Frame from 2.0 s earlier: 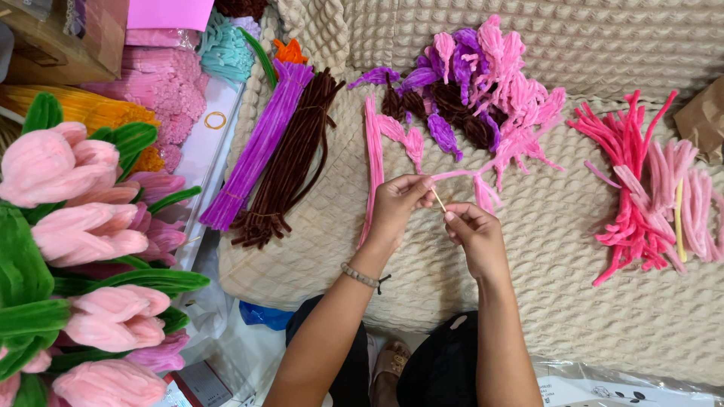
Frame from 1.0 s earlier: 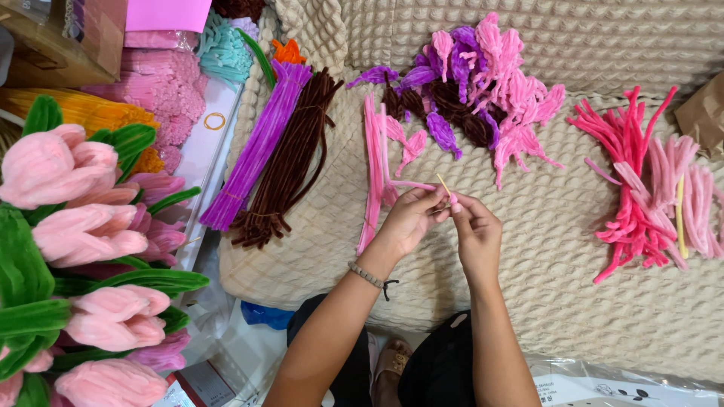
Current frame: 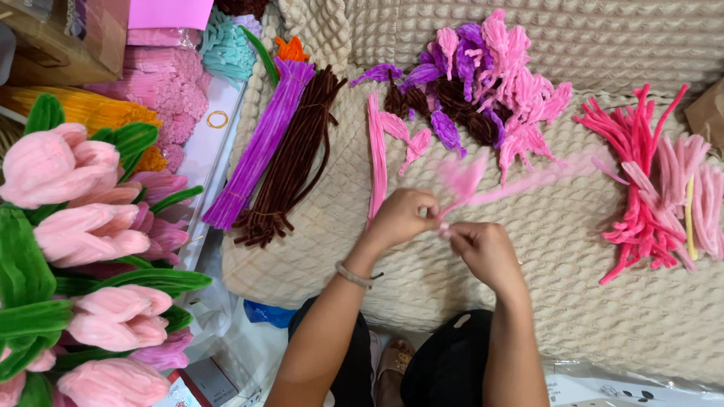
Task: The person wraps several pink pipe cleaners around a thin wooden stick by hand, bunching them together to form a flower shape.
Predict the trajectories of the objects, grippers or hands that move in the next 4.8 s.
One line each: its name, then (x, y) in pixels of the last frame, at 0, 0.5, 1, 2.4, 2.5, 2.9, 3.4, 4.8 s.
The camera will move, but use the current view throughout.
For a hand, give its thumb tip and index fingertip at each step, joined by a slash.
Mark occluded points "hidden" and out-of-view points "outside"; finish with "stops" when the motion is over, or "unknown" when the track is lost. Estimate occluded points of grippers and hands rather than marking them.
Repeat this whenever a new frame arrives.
pink pipe cleaner bunch: (462, 187) (456, 222) (396, 202) (463, 202) (457, 194) (422, 185) (460, 145) (443, 217)
thin wooden stick: hidden hidden (470, 195) (455, 243) (454, 246) (451, 207) (466, 227) (455, 252)
left hand: (444, 225)/(436, 222) (447, 207)/(445, 209) (458, 193)/(468, 191) (444, 217)/(436, 214) (443, 236)/(443, 233) (446, 189)/(433, 191) (446, 185)/(443, 189) (429, 239)/(431, 236)
right hand: (447, 236)/(446, 249) (464, 219)/(460, 222) (468, 210)/(459, 210) (459, 232)/(455, 231) (455, 245)/(444, 251) (451, 208)/(441, 207) (468, 210)/(461, 209) (454, 254)/(444, 260)

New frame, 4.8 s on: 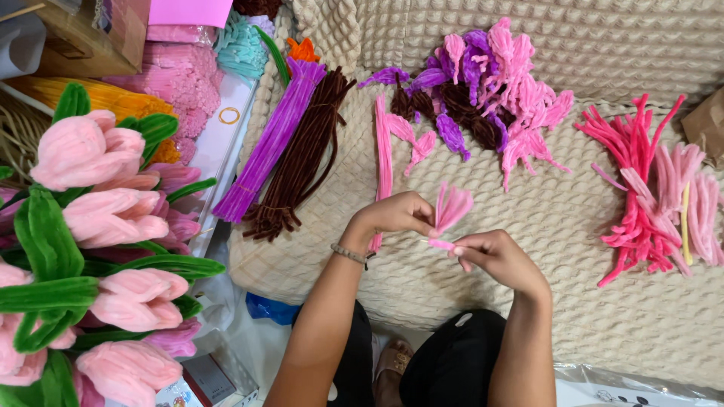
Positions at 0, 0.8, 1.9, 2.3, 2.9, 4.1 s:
pink pipe cleaner bunch: (448, 215) (451, 203) (452, 236) (379, 163) (378, 171) (426, 160)
thin wooden stick: (458, 250) (492, 227) (516, 239) (498, 204) (485, 222) (509, 228)
left hand: (434, 236)/(436, 233) (441, 228)/(441, 233) (433, 253)/(411, 256) (409, 158)/(416, 150) (402, 161)/(404, 159) (435, 182)/(435, 177)
right hand: (458, 251)/(448, 257) (472, 227)/(469, 225) (506, 245)/(502, 237) (501, 210)/(493, 195) (487, 209)/(475, 190) (513, 217)/(500, 223)

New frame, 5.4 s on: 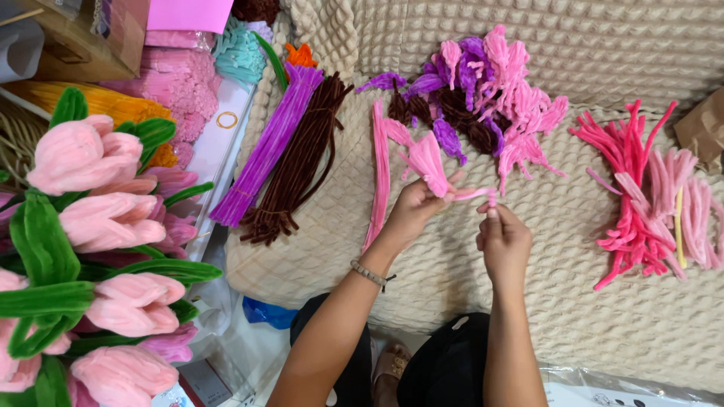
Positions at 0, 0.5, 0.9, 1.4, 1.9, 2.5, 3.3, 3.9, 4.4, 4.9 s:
pink pipe cleaner bunch: (431, 170) (458, 199) (467, 213) (456, 166) (458, 175) (459, 182) (458, 221) (441, 173) (450, 186) (460, 206)
thin wooden stick: (492, 210) (484, 221) (477, 229) (468, 240) (471, 224) (452, 256) (516, 233) (512, 222) (508, 212) (508, 212)
left hand: (459, 197)/(459, 186) (458, 224)/(461, 213) (463, 217)/(457, 214) (452, 188)/(457, 191) (453, 187)/(449, 198) (456, 198)/(443, 207) (444, 230)/(432, 234) (432, 195)/(428, 195) (441, 207)/(437, 210) (445, 230)/(442, 230)
right hand: (493, 212)/(478, 213) (454, 252)/(450, 264) (459, 245)/(457, 256) (468, 224)/(456, 230) (474, 221)/(461, 224) (453, 232)/(446, 239) (478, 233)/(471, 236) (478, 189)/(472, 192) (468, 190)/(461, 199) (510, 185)/(502, 187)

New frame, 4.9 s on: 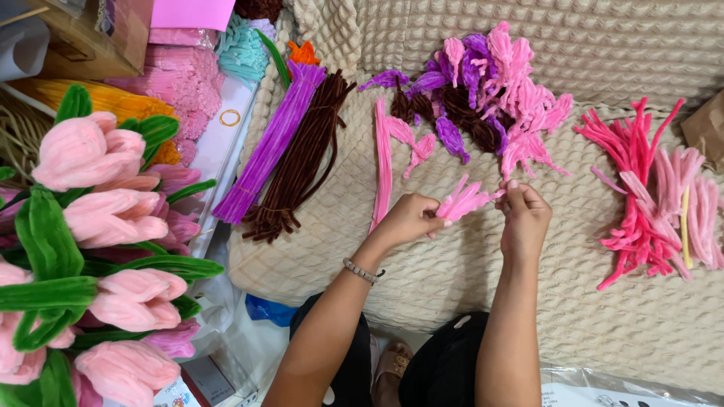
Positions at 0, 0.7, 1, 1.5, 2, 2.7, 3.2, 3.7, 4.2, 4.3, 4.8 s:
pink pipe cleaner bunch: (462, 202) (470, 239) (471, 209) (469, 191) (477, 192) (472, 186) (473, 187) (472, 189) (472, 189) (471, 189) (468, 185)
left hand: (447, 226)/(443, 226) (451, 250)/(445, 248) (440, 219)/(443, 220) (456, 206)/(451, 209) (456, 205)/(452, 208) (454, 199)/(456, 199) (465, 202)/(460, 192) (462, 202)/(463, 202) (468, 215)/(465, 205) (465, 208)/(464, 199) (462, 207)/(461, 201)
right hand: (512, 181)/(504, 183) (503, 193)/(504, 196) (533, 189)/(525, 185) (467, 192)/(455, 197) (463, 191)/(455, 195) (460, 193)/(447, 210) (474, 196)/(460, 201) (468, 196)/(457, 208) (473, 195)/(462, 209) (471, 189)/(456, 198) (467, 197)/(473, 195)

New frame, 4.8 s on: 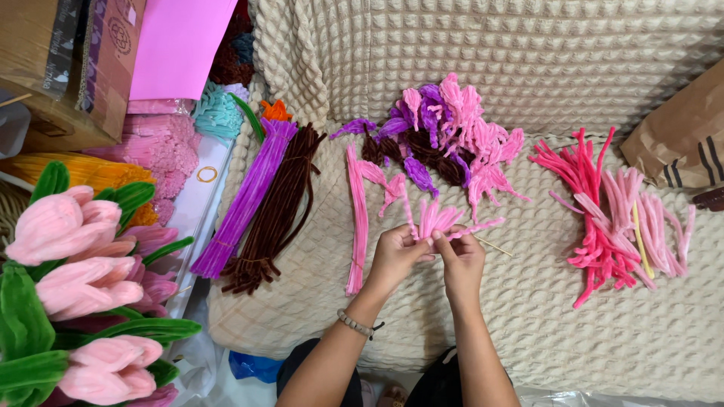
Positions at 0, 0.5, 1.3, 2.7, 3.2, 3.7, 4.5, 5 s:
pink pipe cleaner bunch: (434, 222) (437, 226) (430, 230) (440, 241) (443, 242) (448, 247) (416, 233) (388, 260)
left hand: (431, 243)/(430, 237) (435, 237)/(436, 238) (431, 244)/(430, 238) (435, 250)/(443, 251) (433, 241)/(439, 233) (436, 253)/(439, 267) (401, 216)/(412, 193) (394, 239)/(414, 226)
right hand: (435, 233)/(440, 231) (444, 231)/(442, 230) (436, 232)/(438, 228) (424, 229)/(421, 236) (450, 225)/(425, 212) (446, 230)/(420, 223) (471, 228)/(449, 202) (429, 249)/(425, 230)

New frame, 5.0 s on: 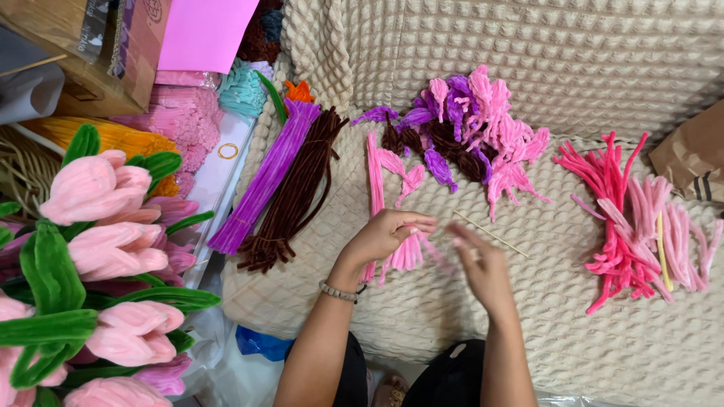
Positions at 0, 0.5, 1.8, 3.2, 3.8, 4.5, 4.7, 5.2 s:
pink pipe cleaner bunch: (407, 249) (431, 241) (430, 223) (410, 212) (413, 213) (421, 223) stops
left hand: (416, 229)/(437, 217) (443, 227)/(452, 231) (446, 220)/(451, 219) (434, 213)/(425, 195) (438, 215)/(427, 194) (446, 234)/(437, 233) (450, 239)/(442, 236) (446, 229)/(438, 231)
right hand: (450, 241)/(447, 222) (421, 242)/(418, 264) (435, 238)/(427, 250) (419, 248)/(433, 218) (429, 236)/(433, 219) (444, 236)/(445, 233) (448, 240)/(450, 233) (443, 245)/(447, 224)

